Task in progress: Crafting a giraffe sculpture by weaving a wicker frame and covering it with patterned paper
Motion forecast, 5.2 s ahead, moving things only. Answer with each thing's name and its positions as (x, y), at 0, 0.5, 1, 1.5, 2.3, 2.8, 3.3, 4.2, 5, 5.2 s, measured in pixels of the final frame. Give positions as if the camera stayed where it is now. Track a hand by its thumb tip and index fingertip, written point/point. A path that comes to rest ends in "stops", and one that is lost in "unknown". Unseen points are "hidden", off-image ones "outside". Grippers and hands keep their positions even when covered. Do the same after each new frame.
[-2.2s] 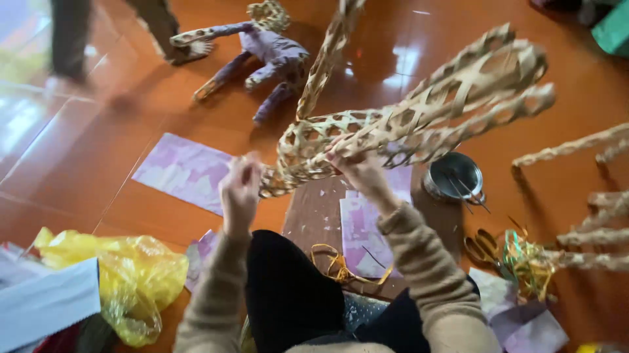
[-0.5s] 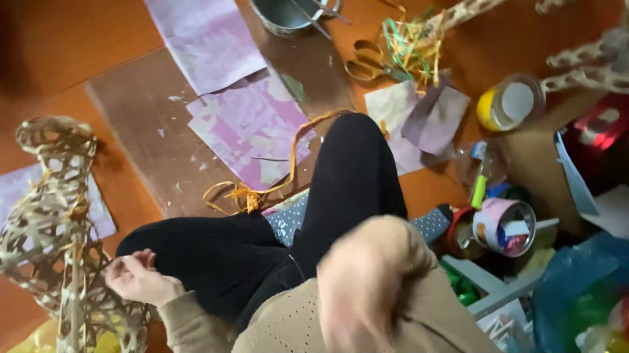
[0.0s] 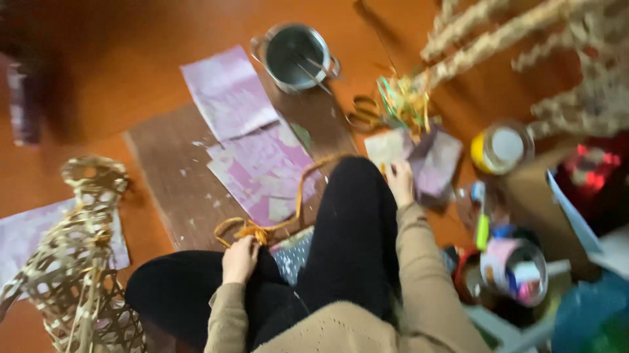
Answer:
notched pale pink patterned paper: (389, 152) (433, 144) (354, 158) (262, 175) (244, 175) (219, 163) stops
pair of glue swab sticks: (316, 75) (316, 75) (316, 75) (316, 75) (292, 72) (262, 153) (252, 171) (267, 167) stops
long orange ribbon: (255, 231) (266, 226) (275, 223) (265, 230) (265, 230) (265, 230) (280, 242) (257, 243) (461, 49) (404, 64)
left hand: (257, 246)/(255, 242) (265, 238)/(261, 238) (268, 219)/(268, 216) (241, 194)/(243, 194) (216, 192)/(208, 188) (251, 206)/(234, 198) (273, 243)/(277, 237) (249, 235)/(252, 221) (210, 218)/(202, 214) (206, 213)/(200, 220)
right hand: (388, 164)/(391, 163) (385, 143)/(391, 146) (360, 179)/(360, 172) (245, 208)/(240, 205) (308, 93)/(303, 91) (286, 170)/(282, 166) (273, 200)/(265, 180) (267, 265)/(270, 262) (447, 58)/(449, 39) (402, 81)/(402, 80)

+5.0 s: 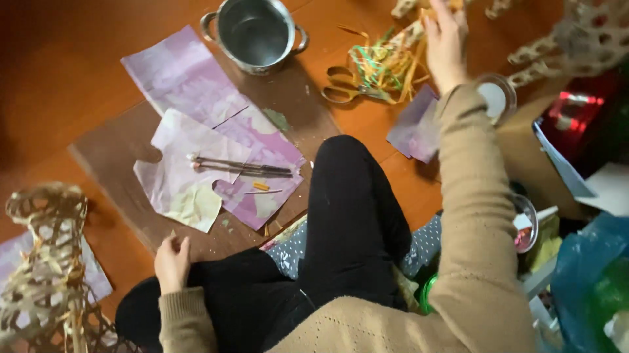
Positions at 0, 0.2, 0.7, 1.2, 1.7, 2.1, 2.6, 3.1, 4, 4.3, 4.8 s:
notched pale pink patterned paper: (185, 172) (185, 172) (192, 169) (186, 175) (179, 175) (199, 158) (205, 160) (207, 160) (206, 160) (204, 164) (197, 165)
pair of glue swab sticks: (241, 168) (241, 168) (228, 168) (201, 146) (272, 46) (249, 75) (267, 182) (216, 118) (207, 187) (205, 191) (156, 155)
long orange ribbon: (437, 12) (377, 34) (383, 58) stops
left hand: (189, 236)/(180, 232) (184, 230)/(179, 238) (190, 208)/(185, 213) (176, 219)/(160, 204) (167, 213)/(148, 188) (179, 199)/(168, 184) (184, 200)/(176, 187) (189, 200)/(181, 188) (172, 180)/(146, 167) (176, 195)/(159, 195) (209, 205)/(208, 204)
right hand: (424, 25)/(424, 2) (375, 55)/(376, 54) (258, 180)/(258, 171) (231, 151)/(220, 142) (291, 58)/(292, 60) (277, 106)/(271, 107) (294, 181)/(293, 179) (250, 151)/(231, 131) (249, 202)/(228, 192) (248, 205)/(224, 194) (202, 181)/(183, 166)

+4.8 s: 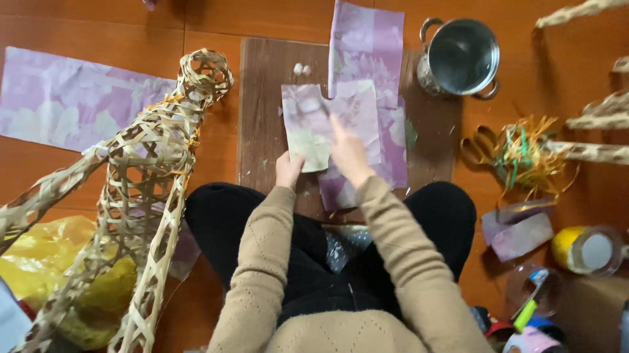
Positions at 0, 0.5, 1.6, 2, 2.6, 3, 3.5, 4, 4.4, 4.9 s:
notched pale pink patterned paper: (329, 123) (330, 123) (331, 132) (337, 135) (337, 133) (339, 140) (334, 138) (333, 144) (328, 165) (319, 184)
pair of glue swab sticks: (314, 93) (316, 179) (328, 109) (353, 158) (331, 120) (356, 142) (407, 116) (468, 86) (472, 98) (472, 98)
left hand: (304, 158)/(300, 156) (297, 151)/(296, 148) (302, 160)/(299, 156) (301, 158)/(297, 153) (307, 164)/(300, 157) (306, 165)/(300, 158) (296, 160)/(291, 154) (305, 162)/(300, 157) (320, 166)/(320, 166) (311, 205)/(317, 201)
right hand: (333, 140)/(329, 118) (340, 216)/(332, 195) (346, 146)/(344, 126) (376, 187)/(372, 177) (354, 155)/(347, 145) (378, 161)/(373, 156) (420, 174)/(415, 171) (474, 119)/(486, 97) (318, 236)/(303, 218) (360, 188)/(325, 187)

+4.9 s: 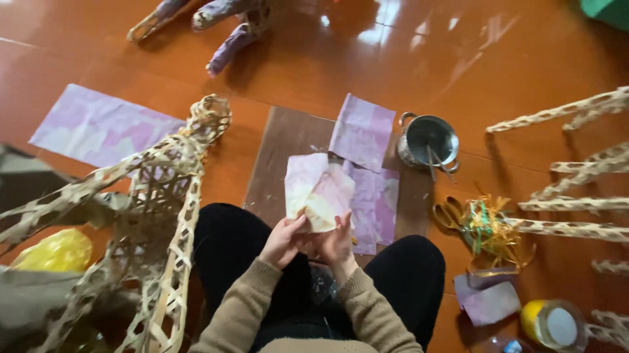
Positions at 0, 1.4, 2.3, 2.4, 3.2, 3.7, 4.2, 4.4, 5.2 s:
woven wicker giraffe frame: (162, 191) (300, 153) (282, 165) (282, 168) (284, 161) (284, 161) (289, 157) (283, 156) (286, 145)
notched pale pink patterned paper: (317, 191) (435, 176) (333, 152) (331, 152) (328, 161) (324, 160) (323, 165) (327, 150) (336, 144)
left hand: (308, 213)/(313, 215) (320, 188)/(322, 172) (313, 143)/(306, 137) (297, 143)/(293, 144) (297, 140)/(295, 143) (298, 139)/(289, 126) (320, 129)/(319, 121) (322, 147)/(315, 127) (326, 131)/(333, 126)
right hand: (348, 206)/(321, 203) (426, 186)/(417, 177) (312, 181)/(312, 154) (314, 185)/(316, 152) (374, 136)/(373, 143) (325, 178)/(334, 141) (328, 183)/(331, 152) (326, 172)/(330, 138) (332, 155)/(337, 125)

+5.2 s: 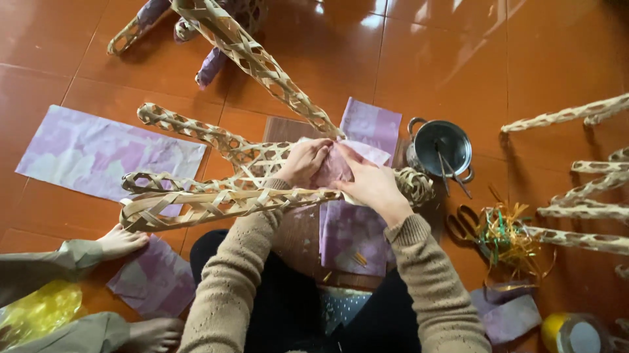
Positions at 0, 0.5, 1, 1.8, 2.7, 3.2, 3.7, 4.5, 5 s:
woven wicker giraffe frame: (285, 167) (291, 176) (289, 175) (300, 178) (300, 186) (298, 194) (308, 182) (325, 183) (315, 179)
notched pale pink patterned paper: (339, 165) (335, 157) (335, 150) (331, 161) (341, 199) (335, 210) (344, 179) (344, 169) (322, 155)
left hand: (327, 148)/(335, 142) (317, 143)/(321, 150) (336, 204)/(337, 173) (297, 191)/(297, 176) (354, 189)/(355, 172) (355, 192)/(363, 158) (345, 147)/(337, 149) (320, 109)/(327, 109) (278, 105)/(310, 108)
right hand: (335, 182)/(339, 146) (353, 149)/(359, 132) (361, 131)/(368, 116) (363, 146)/(372, 126) (364, 162)/(365, 176) (356, 188)/(349, 173) (361, 213)/(367, 183) (392, 229)/(429, 194) (456, 225)/(441, 210)

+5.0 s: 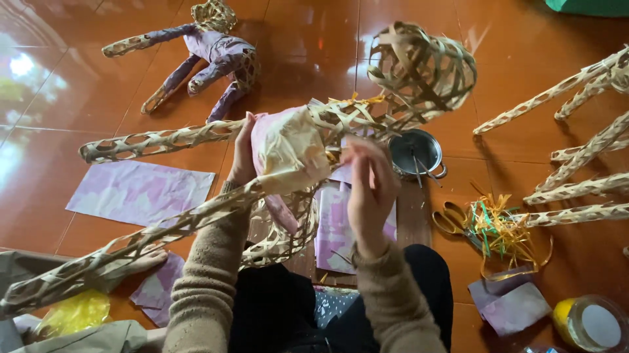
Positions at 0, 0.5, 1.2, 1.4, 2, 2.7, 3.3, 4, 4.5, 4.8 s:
woven wicker giraffe frame: (287, 172) (287, 170) (287, 158) (290, 168) (295, 173) (264, 126) (252, 189) (213, 147) (218, 145) (218, 145)
notched pale pink patterned paper: (287, 149) (295, 151) (285, 118) (290, 129) (290, 137) (249, 88) (227, 178) (188, 142) (195, 139) (195, 139)
left hand: (248, 113)/(274, 115) (261, 118)/(273, 117) (220, 101)/(254, 103) (228, 103)/(261, 107) (235, 111)/(258, 116) (207, 111)/(228, 96) (204, 194)/(216, 187) (205, 199)/(217, 193) (320, 242)/(326, 231) (329, 247)/(333, 240)
right hand: (346, 153)/(340, 149) (283, 154)/(285, 125) (274, 204)/(301, 171) (301, 168)/(314, 171) (308, 172)/(308, 168) (349, 177)/(338, 159) (346, 249)/(332, 246) (258, 206)/(268, 194) (339, 218)/(338, 218) (335, 188)/(330, 176)

